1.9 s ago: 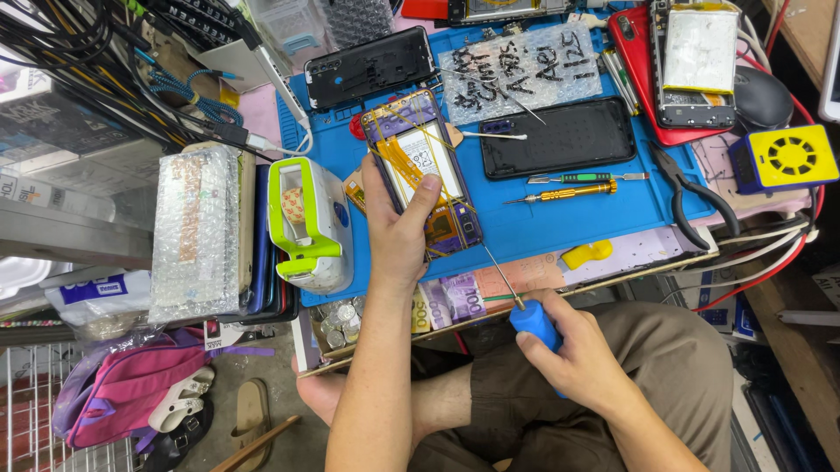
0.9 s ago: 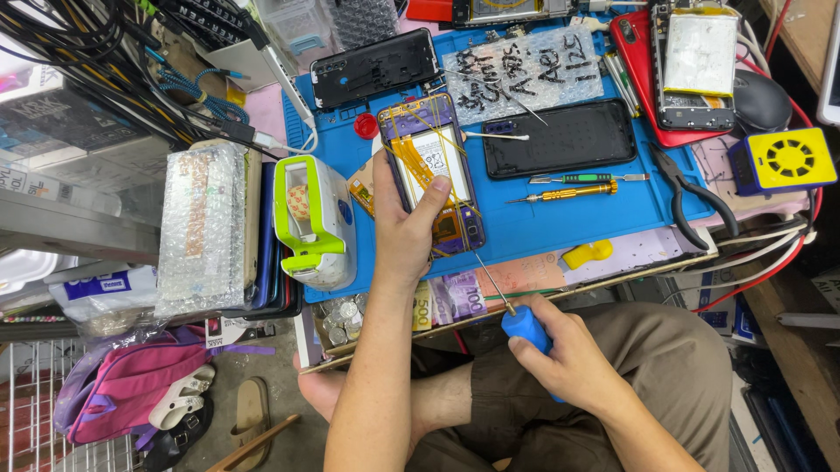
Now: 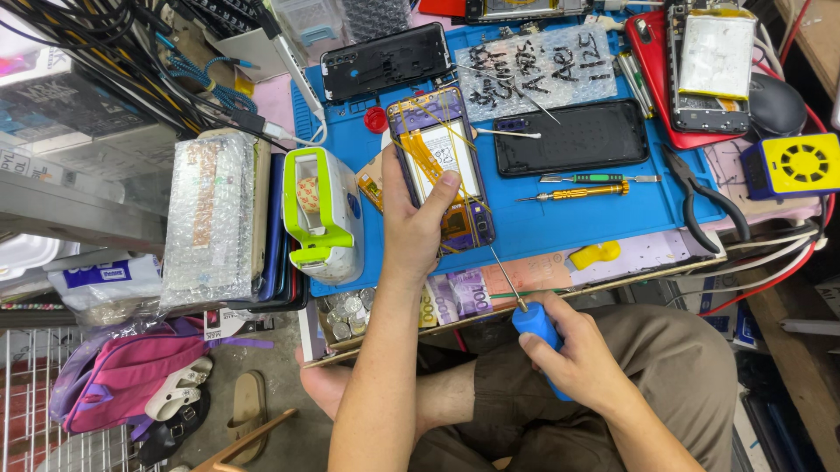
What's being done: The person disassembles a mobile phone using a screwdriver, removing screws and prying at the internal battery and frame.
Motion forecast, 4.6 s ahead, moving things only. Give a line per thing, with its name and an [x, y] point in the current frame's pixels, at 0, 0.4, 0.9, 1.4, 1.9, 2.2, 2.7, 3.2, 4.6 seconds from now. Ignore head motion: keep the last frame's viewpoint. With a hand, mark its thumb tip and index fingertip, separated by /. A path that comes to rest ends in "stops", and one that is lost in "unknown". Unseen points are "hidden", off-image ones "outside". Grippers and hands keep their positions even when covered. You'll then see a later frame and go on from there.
opened purple phone: [441, 173] [441, 172] [445, 173] [450, 182] [450, 179] [460, 181] [455, 178] [456, 180] [477, 198]
blue electric screwdriver tool: [538, 334] [528, 334] [525, 332] [522, 345] [520, 349] [519, 345] [508, 350] [513, 354] [581, 335]
left hand: [452, 173]/[424, 132] [453, 171]/[425, 133] [456, 170]/[431, 138] [457, 173]/[436, 148] [456, 174]/[436, 143] [466, 177]/[450, 146] [463, 171]/[445, 141] [465, 174]/[449, 140] [486, 198]/[472, 139]
right hand: [525, 338]/[522, 308] [515, 337]/[514, 310] [510, 337]/[504, 308] [503, 343]/[509, 313] [498, 348]/[509, 327] [498, 346]/[508, 325] [493, 345]/[505, 316] [493, 345]/[508, 335] [572, 316]/[558, 286]

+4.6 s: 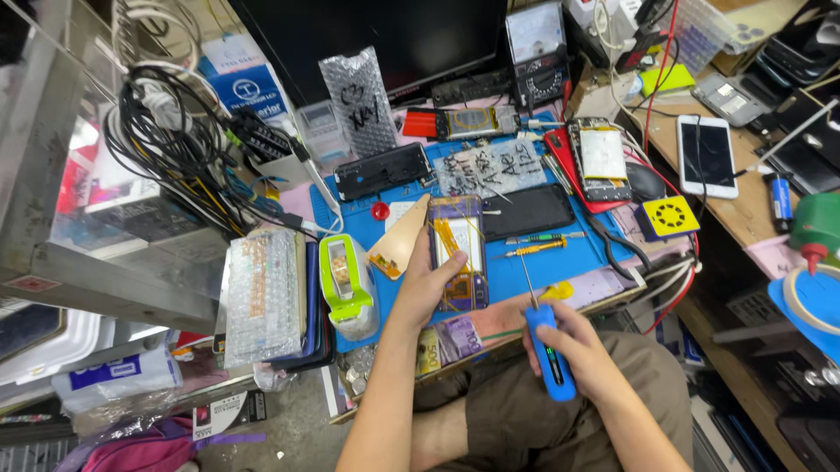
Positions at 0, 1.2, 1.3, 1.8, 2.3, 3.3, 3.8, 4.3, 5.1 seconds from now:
opened purple phone: [458, 253] [511, 281] [500, 279] [491, 310] [481, 335] [481, 379] [473, 387] [483, 360] [455, 360]
blue electric screwdriver tool: [547, 341] [566, 312] [556, 322] [544, 345] [545, 338] [535, 348] [529, 352] [530, 350] [515, 390]
left hand: [464, 252]/[448, 215] [455, 276]/[451, 229] [480, 274]/[459, 236] [484, 296]/[457, 260] [473, 352]/[466, 305] [436, 344]/[445, 288] [427, 347]/[444, 285] [475, 332]/[458, 289] [453, 344]/[422, 311]
right hand: [538, 327]/[525, 309] [541, 308]/[554, 278] [526, 321]/[546, 292] [539, 351]/[523, 316] [541, 344]/[516, 314] [530, 340]/[505, 322] [523, 346]/[499, 328] [529, 346]/[501, 323] [507, 397]/[485, 369]

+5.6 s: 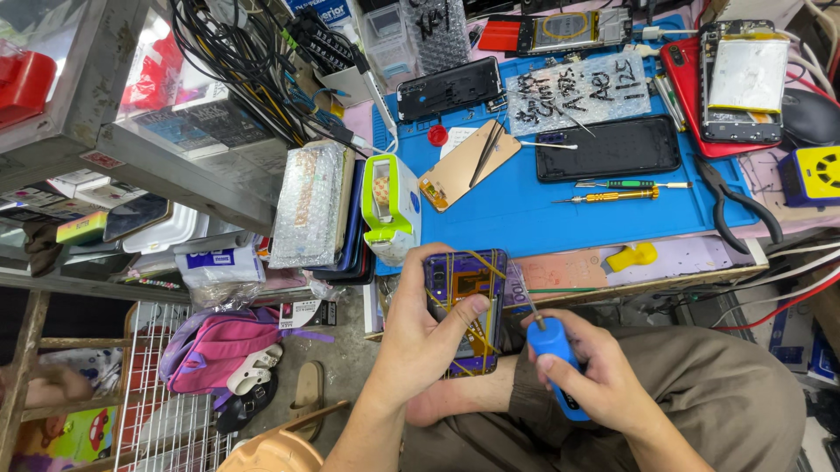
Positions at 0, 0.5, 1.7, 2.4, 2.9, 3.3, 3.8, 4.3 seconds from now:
opened purple phone: [465, 312] [460, 313] [522, 231] [531, 224] [531, 224] [528, 227] [525, 234] [538, 270]
blue electric screwdriver tool: [555, 357] [557, 356] [597, 321] [590, 357] [645, 343] [642, 277] [637, 285] [620, 297]
left hand: [483, 299]/[455, 255] [480, 300]/[454, 258] [534, 241]/[548, 178] [488, 304]/[480, 290] [461, 192]/[457, 188] [507, 249]/[528, 217] [520, 269]/[527, 191] [532, 312]/[536, 225]
right hand: [542, 362]/[528, 327] [543, 366]/[530, 331] [590, 308]/[570, 286] [577, 370]/[544, 336] [621, 355]/[604, 301] [634, 266]/[619, 231] [625, 268]/[621, 233] [593, 293]/[604, 259]

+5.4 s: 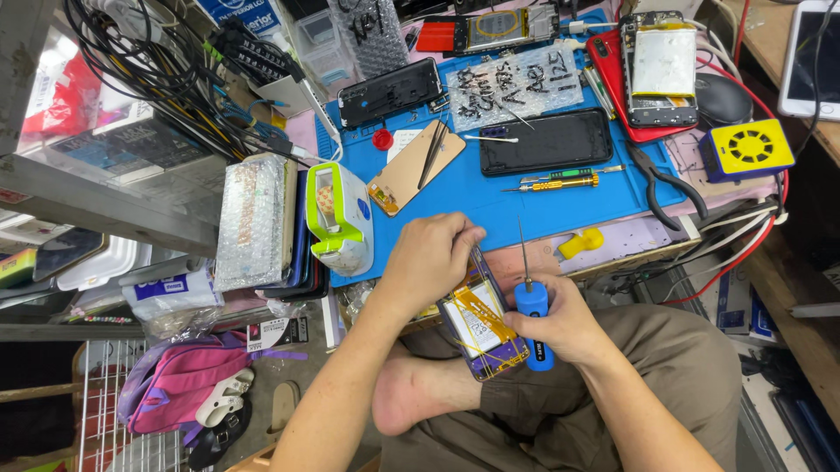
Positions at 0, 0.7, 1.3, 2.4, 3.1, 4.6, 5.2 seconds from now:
opened purple phone: [479, 312] [486, 302] [496, 287] [578, 225] [523, 251] [474, 249] [474, 252]
blue electric screwdriver tool: [534, 316] [540, 311] [553, 305] [608, 278] [569, 292] [532, 303] [528, 305]
yellow rubber band: hidden hidden hidden [542, 301] [402, 160] stops
left hand: [480, 232]/[471, 240] [476, 228]/[472, 232] [435, 207]/[461, 225] [557, 306]/[548, 297] [500, 209]/[511, 192] [474, 225]/[463, 203] [476, 226]/[466, 204]
right hand: [507, 321]/[506, 297] [512, 315]/[511, 289] [525, 301]/[525, 274] [586, 260]/[607, 237] [546, 278]/[559, 247] [518, 299]/[521, 260] [515, 298]/[515, 266]

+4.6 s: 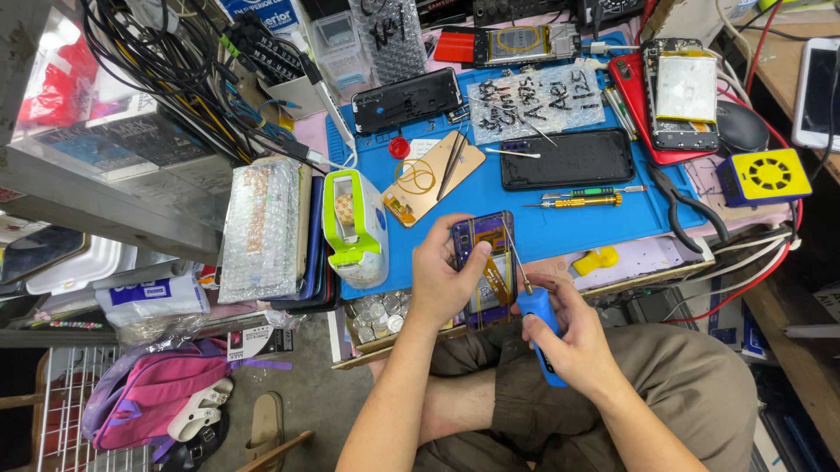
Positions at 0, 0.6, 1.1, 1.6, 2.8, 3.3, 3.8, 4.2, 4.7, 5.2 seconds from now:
right hand: [528, 320]/[529, 280] [524, 319]/[523, 285] [524, 319]/[523, 284] [520, 321]/[518, 289] [521, 324]/[519, 290] [521, 324]/[517, 292] [525, 321]/[521, 286] [524, 323]/[520, 291] [520, 324]/[517, 296] [518, 325]/[519, 288]

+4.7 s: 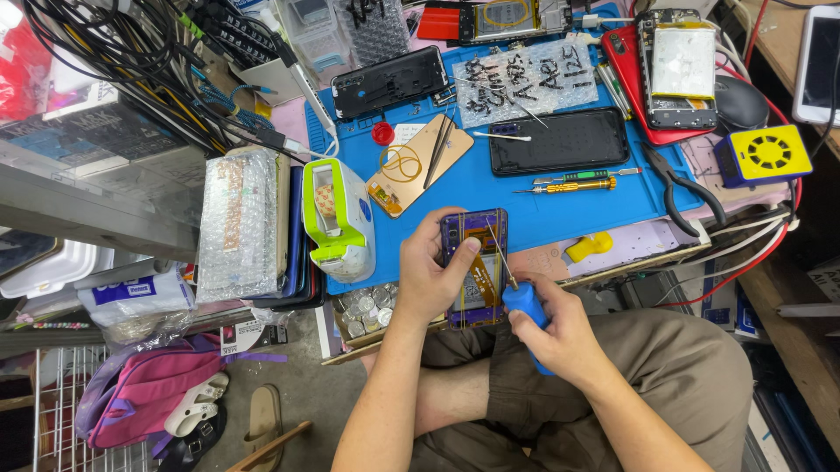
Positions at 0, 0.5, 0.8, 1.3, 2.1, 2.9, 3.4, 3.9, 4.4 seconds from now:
opened purple phone: [475, 267] [478, 270] [476, 270] [477, 271] [474, 272] [469, 270] [469, 271] [464, 265] [460, 236]
blue electric screwdriver tool: [528, 316] [526, 315] [526, 316] [525, 315] [529, 315] [534, 319] [534, 319] [557, 315] [565, 326]
left hand: [476, 241]/[468, 216] [482, 247]/[475, 217] [478, 243]/[471, 216] [479, 246]/[474, 218] [475, 243]/[468, 216] [467, 239]/[461, 214] [466, 239]/[460, 214] [459, 231]/[451, 206] [424, 218]/[403, 199]
right hand: [515, 316]/[511, 286] [511, 316]/[513, 278] [512, 316]/[512, 282] [512, 317]/[511, 282] [517, 314]/[513, 282] [526, 319]/[515, 284] [523, 320]/[515, 285] [546, 310]/[538, 276] [580, 309]/[541, 278]

